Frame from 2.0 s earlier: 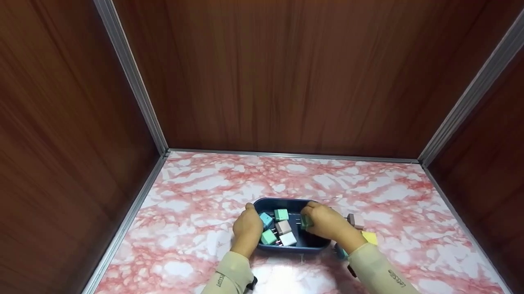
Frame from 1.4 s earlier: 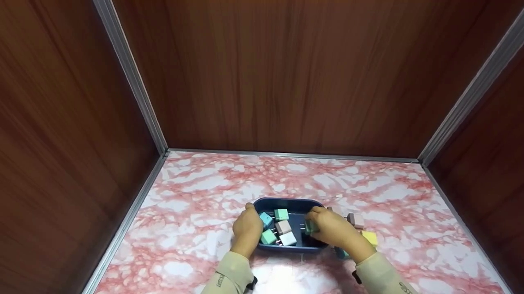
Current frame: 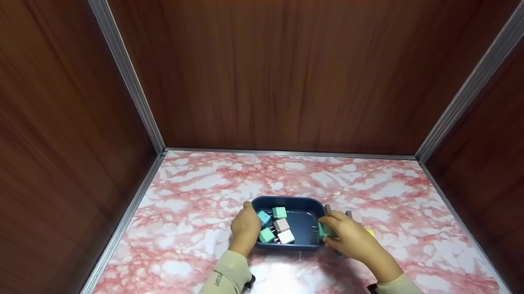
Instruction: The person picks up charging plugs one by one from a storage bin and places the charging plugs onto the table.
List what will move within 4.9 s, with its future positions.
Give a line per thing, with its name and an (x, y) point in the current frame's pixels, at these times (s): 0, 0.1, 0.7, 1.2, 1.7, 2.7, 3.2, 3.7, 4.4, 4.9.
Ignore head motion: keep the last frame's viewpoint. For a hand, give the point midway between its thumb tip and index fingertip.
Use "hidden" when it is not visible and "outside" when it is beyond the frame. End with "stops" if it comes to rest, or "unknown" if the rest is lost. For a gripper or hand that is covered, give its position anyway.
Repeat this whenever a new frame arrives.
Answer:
green charging plug: (325, 229) (328, 231) (336, 238) (349, 242) (357, 247) (370, 254) (370, 256) (371, 259) stops
right hand: (325, 227) (328, 228) (334, 235) (348, 240) (358, 245) (370, 253) (370, 257) stops

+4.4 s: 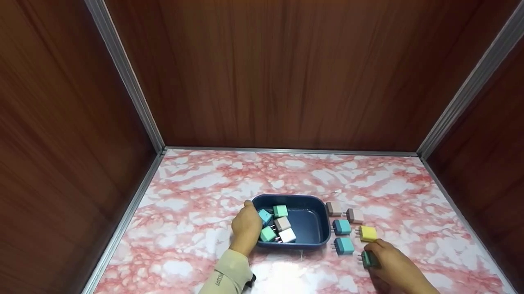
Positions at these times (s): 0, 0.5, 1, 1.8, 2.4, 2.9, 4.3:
right hand: (370, 259) (369, 258) (368, 255) (364, 239) (347, 223) (329, 214) (287, 214)

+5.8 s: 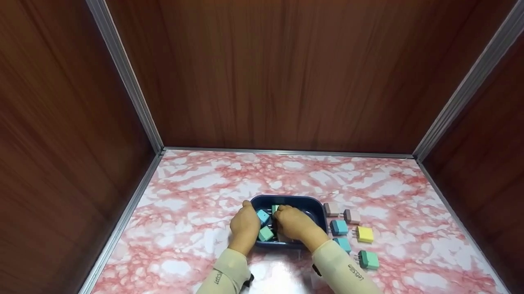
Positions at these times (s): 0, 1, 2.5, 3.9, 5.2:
pink charging plug: hidden hidden (284, 222) (306, 227) (331, 224)
right hand: (283, 222) (281, 221) (288, 219) (307, 225) (333, 222)

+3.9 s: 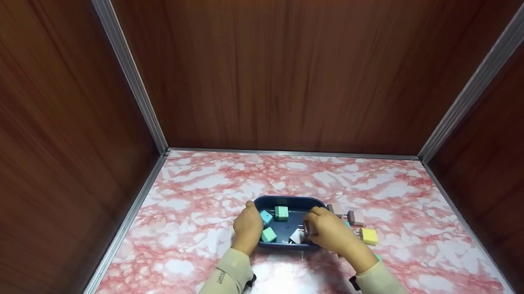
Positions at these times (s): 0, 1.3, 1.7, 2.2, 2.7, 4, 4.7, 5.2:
pink charging plug: (309, 228) (335, 225) (345, 226) (353, 228) (362, 232) (384, 244) (389, 250) (390, 250)
right hand: (310, 226) (336, 223) (344, 225) (353, 226) (360, 230) (381, 244) (388, 248) (389, 250)

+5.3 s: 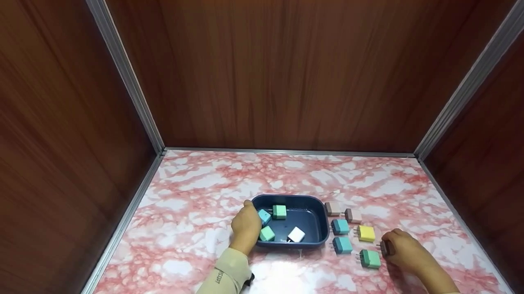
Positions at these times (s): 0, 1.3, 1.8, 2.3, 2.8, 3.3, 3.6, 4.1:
right hand: (387, 247) (379, 232) (365, 220) (345, 216) (327, 217) (312, 224) (308, 227) (300, 230)

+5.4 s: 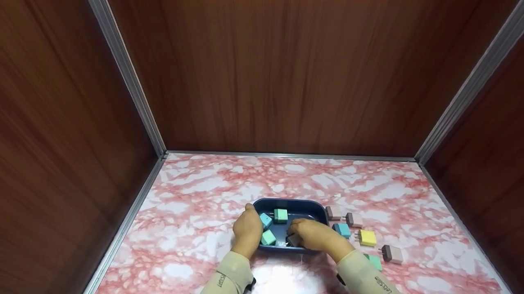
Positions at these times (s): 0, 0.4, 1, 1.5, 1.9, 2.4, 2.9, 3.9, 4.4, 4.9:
white charging plug: (294, 239) (294, 239) (297, 236) (303, 233) (311, 231) (320, 224) (329, 220) (351, 216) (364, 215) (373, 216)
right hand: (297, 237) (297, 237) (297, 235) (303, 230) (311, 229) (320, 223) (330, 219) (352, 214) (364, 214) (369, 216)

